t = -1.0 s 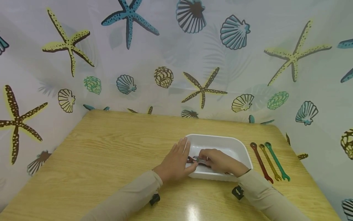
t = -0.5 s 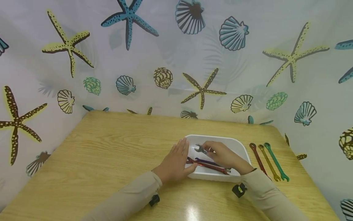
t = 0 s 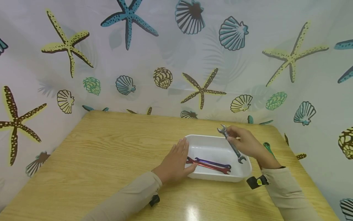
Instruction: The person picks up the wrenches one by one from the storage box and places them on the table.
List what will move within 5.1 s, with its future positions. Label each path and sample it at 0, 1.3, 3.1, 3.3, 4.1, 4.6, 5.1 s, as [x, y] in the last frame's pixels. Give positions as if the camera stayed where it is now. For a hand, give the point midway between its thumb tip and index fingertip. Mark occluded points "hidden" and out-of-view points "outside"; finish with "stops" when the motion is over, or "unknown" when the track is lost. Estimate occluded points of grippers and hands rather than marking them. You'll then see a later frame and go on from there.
silver wrench: [232, 144] [285, 154] [282, 158] stops
right hand: [225, 135] [278, 141] [279, 148] [280, 147] [276, 150] [275, 151] [274, 145]

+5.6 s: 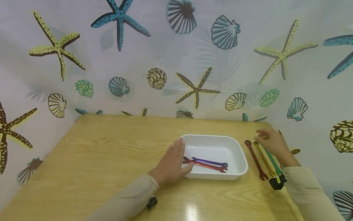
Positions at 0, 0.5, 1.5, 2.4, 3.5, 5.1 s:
purple wrench: [210, 162] [210, 162] [210, 162] [207, 161] [207, 157] [272, 196]
right hand: [251, 132] [224, 140] [204, 155] [205, 158] [203, 154] [264, 182]

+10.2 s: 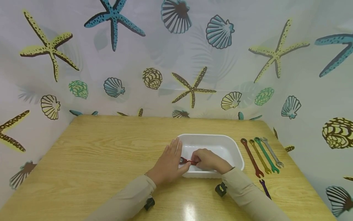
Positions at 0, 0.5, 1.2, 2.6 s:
red wrench: [201, 164] [201, 164] [204, 156] [256, 165]
right hand: [196, 161] [196, 161] [198, 151] [247, 152]

